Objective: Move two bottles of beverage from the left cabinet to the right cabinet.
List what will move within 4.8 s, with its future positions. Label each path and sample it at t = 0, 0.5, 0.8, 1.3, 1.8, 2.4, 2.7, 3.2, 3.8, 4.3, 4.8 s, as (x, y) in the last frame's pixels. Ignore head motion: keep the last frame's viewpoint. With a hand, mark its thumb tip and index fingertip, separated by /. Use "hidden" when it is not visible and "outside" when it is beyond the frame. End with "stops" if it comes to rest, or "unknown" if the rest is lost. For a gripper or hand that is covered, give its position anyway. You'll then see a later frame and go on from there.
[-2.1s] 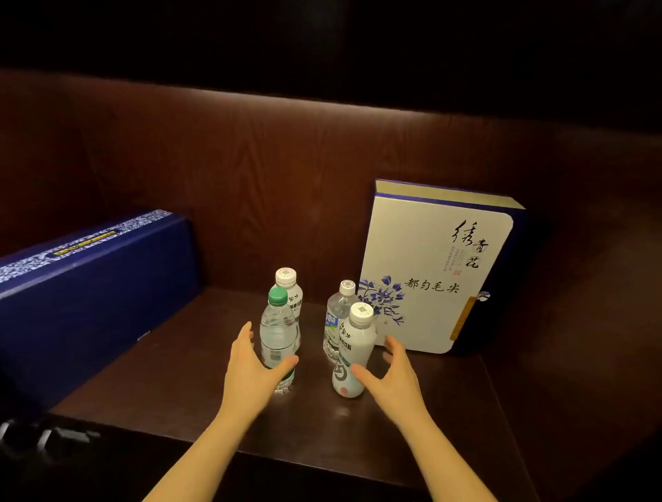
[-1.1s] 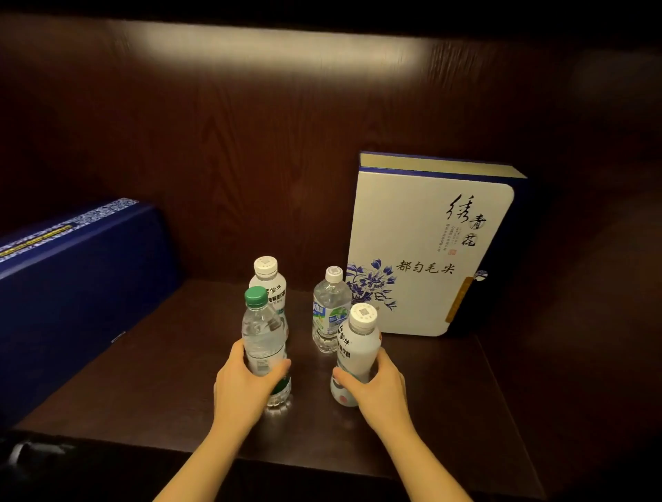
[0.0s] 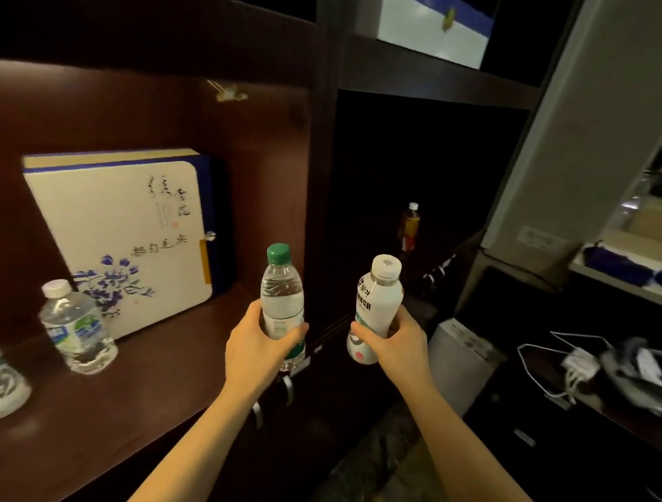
green-capped water bottle: (282, 306) (392, 283) (404, 266) (389, 239) (377, 231) (360, 233) (363, 237) (367, 236) stops
white drink bottle: (375, 309) (469, 300) (474, 280) (447, 247) (426, 233) (395, 229) (389, 231) stops
left hand: (307, 329)/(282, 302) (414, 301)/(385, 279) (424, 282)/(399, 265) (404, 250)/(388, 238) (393, 238)/(373, 230) (375, 239)/(359, 234) (379, 243)/(361, 237) (382, 241)/(362, 234) (385, 242)/(360, 233) (383, 229)/(361, 220) (358, 256)/(333, 239)
right hand: (353, 326)/(374, 301) (449, 310)/(465, 293) (457, 290)/(471, 276) (434, 256)/(446, 245) (417, 241)/(424, 233) (391, 240)/(391, 230) (385, 241)/(385, 232) (384, 243)/(383, 232) (389, 241)/(387, 227) (413, 228)/(415, 218) (387, 232)/(384, 204)

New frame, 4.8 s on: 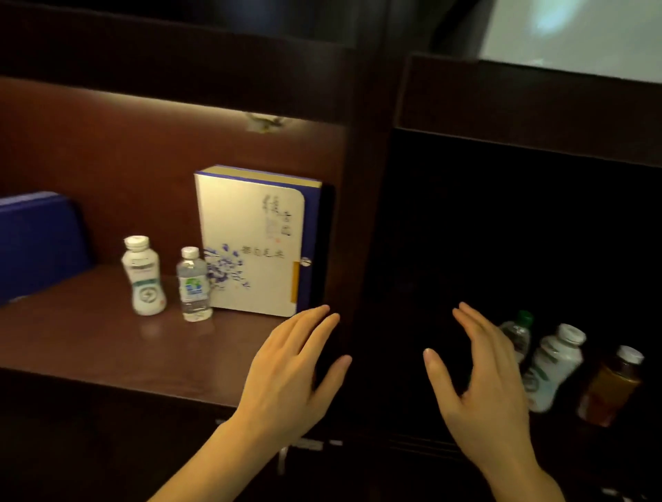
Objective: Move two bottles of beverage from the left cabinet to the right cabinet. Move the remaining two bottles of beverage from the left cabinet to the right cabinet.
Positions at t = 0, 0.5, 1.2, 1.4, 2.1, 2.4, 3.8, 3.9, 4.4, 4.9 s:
white drink bottle: (143, 275) (143, 275) (143, 275) (143, 275) (143, 272) (145, 275) (193, 250) (208, 263) (283, 334) (424, 439)
clear bottle with blue-green label: (193, 285) (193, 285) (193, 285) (193, 285) (192, 283) (192, 285) (230, 268) (248, 281) (366, 395) outside
left hand: (347, 354)/(339, 315) (92, 325)/(92, 308) (116, 300)/(108, 306) (122, 293)/(111, 294) (154, 284)/(140, 266) (152, 286)/(140, 270) (191, 266)/(200, 248) (206, 278)/(214, 259) (281, 365)/(293, 317) (434, 498)/(429, 401)
right hand: (431, 351)/(457, 309) (215, 315)/(227, 284) (192, 292)/(202, 285) (190, 294)/(206, 284) (169, 292)/(203, 283) (174, 293)/(199, 284) (207, 279)/(239, 265) (223, 292)/(259, 278) (332, 405)/(386, 386) outside

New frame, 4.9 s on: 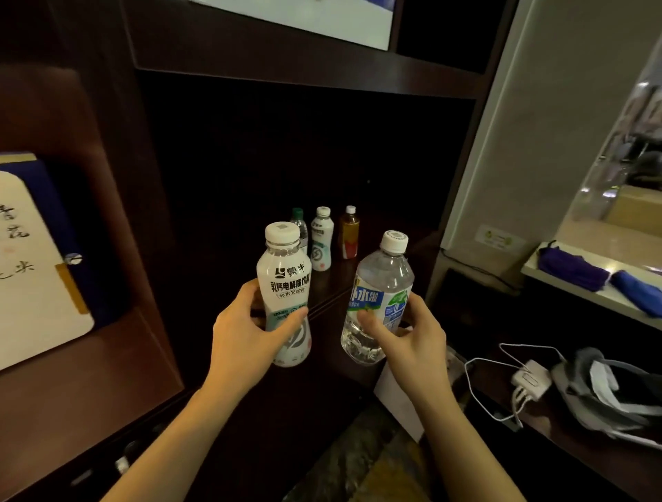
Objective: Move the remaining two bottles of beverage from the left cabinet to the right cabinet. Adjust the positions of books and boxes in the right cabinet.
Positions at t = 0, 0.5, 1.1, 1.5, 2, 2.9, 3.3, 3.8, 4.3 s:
white drink bottle: (284, 294) (284, 263) (249, 254) (229, 256) (222, 270) stops
clear bottle with blue-green label: (378, 298) (359, 272) (312, 250) (285, 247) (266, 261) stops
left hand: (304, 313)/(276, 274) (300, 273)/(275, 253) (265, 261)/(238, 249) (246, 262)/(221, 255) (237, 276)/(210, 272) (237, 279)/(205, 270) (237, 277)/(202, 269) (244, 271)/(230, 267) (99, 350)/(84, 343)
right hand: (364, 314)/(383, 288) (348, 281)/(366, 265) (302, 261)/(316, 245) (279, 258)/(283, 247) (263, 273)/(265, 260) (258, 276)/(262, 259) (264, 271)/(271, 250) (279, 264)/(278, 259) (176, 304)/(169, 295)

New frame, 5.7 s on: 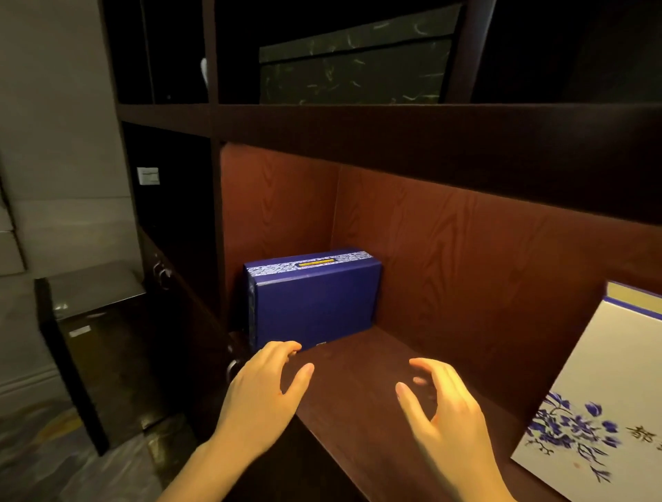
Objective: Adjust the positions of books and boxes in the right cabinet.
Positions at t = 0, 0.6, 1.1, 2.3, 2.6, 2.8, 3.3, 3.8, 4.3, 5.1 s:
white book-shaped box with blue flowers: (610, 398) (610, 398) (610, 398) outside outside outside outside outside stops
left hand: (312, 364)/(302, 342) (458, 356)/(448, 328) (563, 389)/(530, 347) (564, 398)/(552, 376) (552, 409)/(544, 386) (547, 417)/(541, 394) (539, 437)/(533, 411) (542, 444)/(529, 407) (511, 425)/(489, 374) (310, 313)/(306, 282)
right hand: (394, 391)/(405, 365) (567, 407)/(583, 408) outside outside outside outside outside outside outside (382, 352)/(413, 319)

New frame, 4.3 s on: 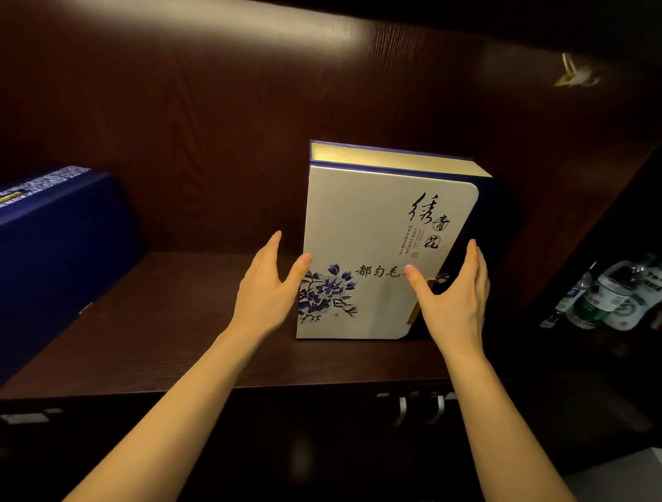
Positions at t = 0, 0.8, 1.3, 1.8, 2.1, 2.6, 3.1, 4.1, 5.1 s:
blue gift box with patterned stripe: (64, 261) (64, 261) (64, 261) (64, 261) (54, 279) (53, 282) (58, 295) (38, 304) (125, 298)
left hand: (305, 253)/(276, 228) (20, 267)/outside outside outside outside outside outside outside outside
right hand: (410, 268)/(475, 239) (170, 256)/(187, 203) (14, 265)/(29, 212) (31, 219)/(53, 192) (23, 202)/(75, 181) (15, 206)/(71, 185) (35, 207)/(64, 189) (27, 321)/(41, 275) (162, 283)/(150, 276)

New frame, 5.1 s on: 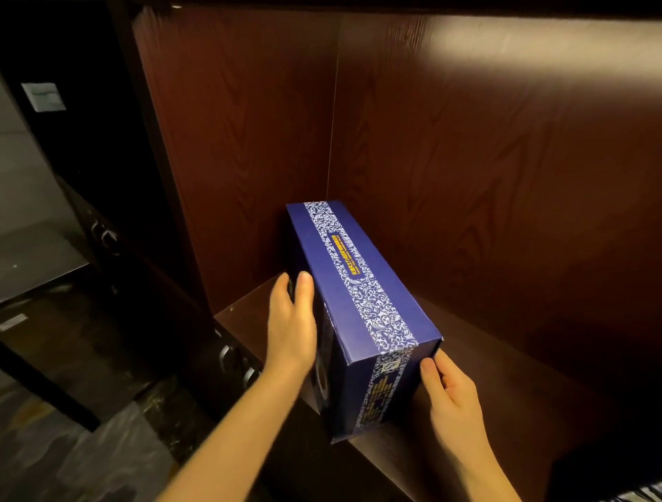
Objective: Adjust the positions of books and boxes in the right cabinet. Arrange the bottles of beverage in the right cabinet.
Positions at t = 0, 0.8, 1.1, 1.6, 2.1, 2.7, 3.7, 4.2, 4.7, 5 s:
blue gift box with patterned stripe: (357, 316) (369, 309) (363, 308) (363, 305) (362, 303) (368, 298) (368, 298) hidden hidden hidden
left hand: (303, 272)/(286, 269) (316, 222)/(296, 220) (307, 228)/(285, 225) (305, 233)/(276, 231) (303, 244)/(266, 231) (304, 282)/(283, 252) outside unknown
right hand: (427, 362)/(412, 339) (476, 323)/(458, 315) (474, 311)/(458, 307) (472, 297)/(458, 293) (484, 290)/(481, 281) (496, 329)/(519, 290) outside unknown

